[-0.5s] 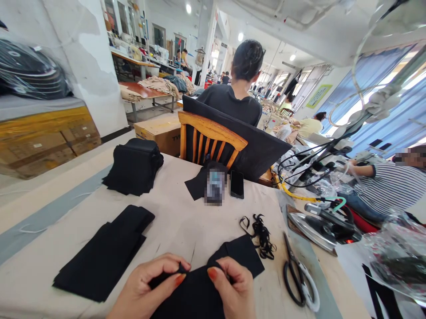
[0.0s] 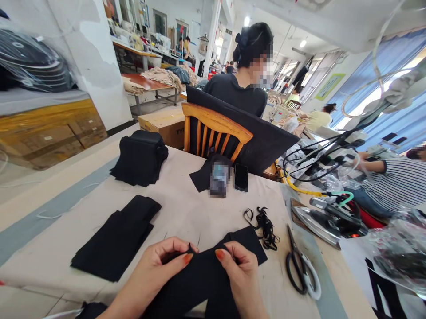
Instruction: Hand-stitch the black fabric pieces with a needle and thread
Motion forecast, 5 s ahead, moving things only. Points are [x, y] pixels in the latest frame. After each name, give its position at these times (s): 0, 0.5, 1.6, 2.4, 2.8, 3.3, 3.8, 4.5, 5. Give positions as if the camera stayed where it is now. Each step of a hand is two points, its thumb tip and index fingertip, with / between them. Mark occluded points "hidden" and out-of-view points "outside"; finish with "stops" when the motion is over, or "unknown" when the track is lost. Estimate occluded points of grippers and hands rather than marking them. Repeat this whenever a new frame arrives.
black fabric piece: [194, 278] [194, 276] [196, 280] [190, 280] [178, 259] [181, 254] stops
long metal needle tool: hidden hidden hidden [204, 255] [193, 228] hidden hidden hidden [197, 221]
left hand: [193, 253]/[190, 257] [190, 251]/[191, 239] [183, 262]/[181, 282] [181, 266]/[177, 280] [176, 235]/[180, 237] [184, 252]/[187, 239] [186, 253]/[190, 236] [177, 251]/[190, 240] [191, 256]/[189, 249]
right hand: [219, 249]/[221, 266] [218, 248]/[222, 264] [209, 253]/[216, 271] [197, 253]/[203, 269] [189, 229]/[195, 230] [191, 225]/[198, 223] [193, 222]/[200, 221] [198, 223]/[201, 224] [202, 222]/[203, 223]

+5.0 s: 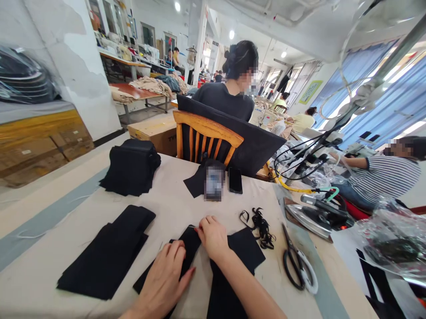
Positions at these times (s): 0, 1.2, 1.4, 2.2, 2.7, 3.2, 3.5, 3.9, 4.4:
black fabric piece: [177, 261] [180, 255] [182, 255] [185, 254] [184, 253] stops
long metal needle tool: [194, 227] [186, 258] [190, 254] [192, 251] [197, 245] [198, 249] stops
left hand: [189, 263]/[187, 256] [182, 263]/[187, 256] [172, 271]/[187, 258] [178, 257]/[188, 258] [180, 257]/[193, 250] [174, 263]/[195, 249] stops
right hand: [199, 227]/[200, 228] [193, 261]/[188, 261] [197, 262]/[191, 259] [202, 265]/[194, 258] [202, 262]/[198, 256] [205, 260]/[199, 259] [205, 261]/[199, 258] [207, 260]/[199, 257] [204, 259]/[198, 254]

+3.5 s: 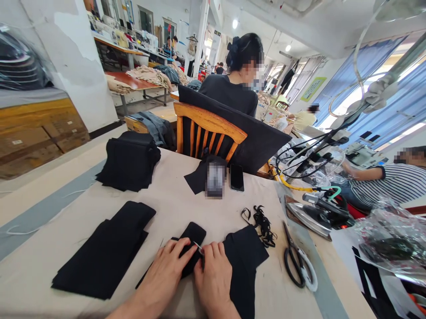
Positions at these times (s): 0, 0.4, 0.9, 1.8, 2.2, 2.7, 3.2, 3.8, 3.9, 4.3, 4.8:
long metal needle tool: [199, 247] [199, 246] [197, 247] [210, 252] [200, 255] [198, 252] [198, 249] [197, 252] [197, 250] [197, 251] [198, 253]
left hand: [172, 263]/[196, 248] [172, 264]/[195, 248] [173, 263]/[195, 247] [170, 265]/[198, 246] [182, 260]/[195, 243] [181, 256]/[195, 242] [181, 257]/[195, 243] [186, 263]/[198, 249] [186, 265]/[198, 249] [190, 285]/[201, 252] [192, 286]/[200, 250]
right hand: [206, 260]/[200, 257] [208, 258]/[200, 256] [205, 258]/[198, 252] [217, 250]/[211, 251] [207, 257]/[200, 253] [205, 254]/[200, 253] [205, 257]/[198, 254] [207, 259]/[200, 257] [208, 258]/[201, 257] [208, 258]/[201, 258] [207, 257]/[200, 254]

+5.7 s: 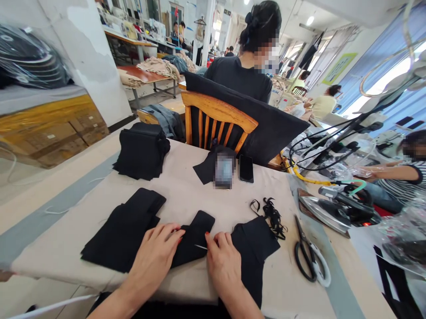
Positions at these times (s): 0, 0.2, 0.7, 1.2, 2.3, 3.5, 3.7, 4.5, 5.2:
black fabric piece: [189, 243] [191, 242] [189, 245] [189, 244] [186, 237] [200, 250] [200, 258] [193, 261] [194, 259]
long metal needle tool: [203, 247] [203, 247] [203, 241] [207, 236] [224, 236] [233, 247] [231, 253] hidden hidden
left hand: [178, 236]/[185, 230] [185, 226]/[187, 226] [192, 223]/[192, 227] [192, 226]/[192, 231] [172, 225]/[176, 212] [194, 237]/[200, 223] [200, 240]/[207, 234] [198, 254]/[206, 254] [200, 253]/[207, 255]
right hand: [215, 247]/[206, 234] [212, 247]/[206, 233] [208, 242]/[205, 234] [209, 242]/[209, 237] [206, 237]/[209, 235] [214, 246]/[219, 260] [212, 251]/[215, 263] [222, 251]/[219, 257] [219, 247]/[216, 256]

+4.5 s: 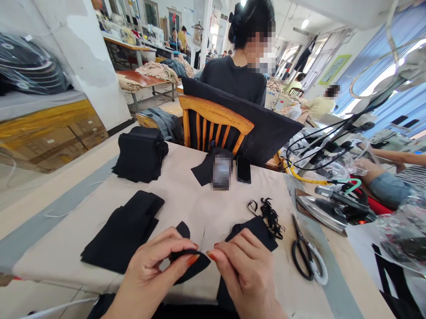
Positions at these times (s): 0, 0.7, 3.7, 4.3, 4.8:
black fabric piece: [188, 260] [189, 258] [187, 262] [177, 255] [181, 260]
long metal needle tool: hidden hidden [213, 252] [206, 229] [197, 235]
right hand: [216, 250]/[213, 256] [213, 246]/[211, 255] [201, 247]/[205, 261] [210, 230]/[210, 234] [205, 233]/[197, 226]

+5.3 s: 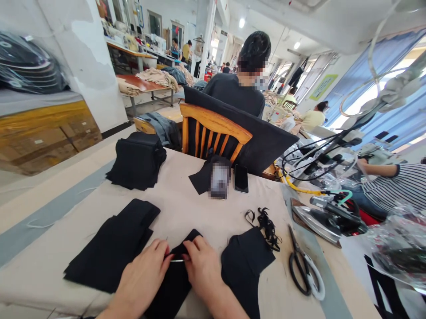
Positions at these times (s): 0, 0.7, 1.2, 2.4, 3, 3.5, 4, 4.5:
black fabric piece: [174, 276] [180, 270] [173, 271] [171, 272] [174, 272] [170, 283] stops
long metal needle tool: [179, 261] [180, 264] [178, 264] [178, 266] [178, 267] [176, 274] [178, 272] [177, 270]
left hand: [167, 254]/[168, 258] [171, 256]/[179, 259] [167, 252]/[177, 249] [170, 251]/[181, 247] [171, 241]/[171, 254] [166, 244]/[164, 253] [172, 251]/[175, 253] [174, 243]/[175, 249]
right hand: [188, 256]/[182, 246] [186, 258]/[181, 253] [189, 257]/[181, 252] [188, 259]/[181, 253] [186, 257]/[180, 248] [186, 262]/[176, 253] [188, 261]/[179, 251] [187, 260]/[179, 247]

